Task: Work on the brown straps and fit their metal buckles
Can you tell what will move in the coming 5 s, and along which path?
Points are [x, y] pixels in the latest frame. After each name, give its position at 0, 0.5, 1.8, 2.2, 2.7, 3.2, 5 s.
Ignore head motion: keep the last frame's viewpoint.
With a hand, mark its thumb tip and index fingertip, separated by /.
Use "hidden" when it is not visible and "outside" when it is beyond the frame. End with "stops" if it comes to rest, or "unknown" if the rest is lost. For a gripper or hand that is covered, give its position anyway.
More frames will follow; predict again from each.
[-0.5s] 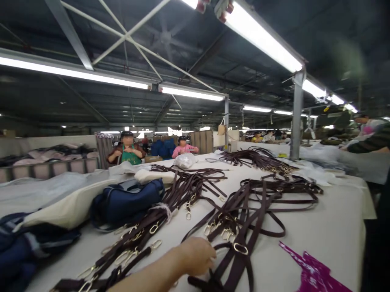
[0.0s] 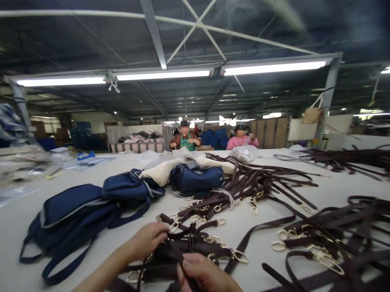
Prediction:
long brown strap: [190, 264] [205, 240] [244, 263] [238, 269] [235, 268] [227, 277] hidden
short brown buckle strap: hidden hidden hidden [195, 239] [175, 196] [128, 244] hidden
left hand: [166, 238]/[173, 237] [158, 259]/[172, 237] [168, 244]/[184, 237] [202, 255]/[211, 250] [178, 192]/[179, 192] [127, 240]/[125, 235] unknown
right hand: [182, 265]/[180, 282] [208, 216]/[203, 224] [238, 222]/[244, 229] [232, 222]/[236, 229] [227, 225]/[232, 229] [219, 230]/[221, 233] unknown

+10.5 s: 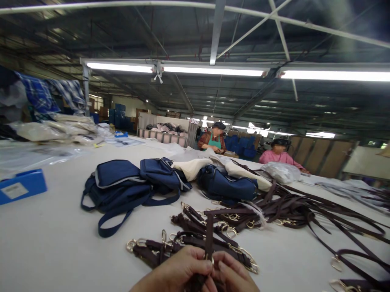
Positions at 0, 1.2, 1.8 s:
long brown strap: [209, 247] [231, 259] [226, 262]
short brown buckle strap: [198, 277] outside outside
left hand: [212, 274]/[214, 274] outside [208, 286]/[219, 286]
right hand: [221, 257]/[211, 254] [227, 258]/[223, 260] [221, 261]/[217, 263]

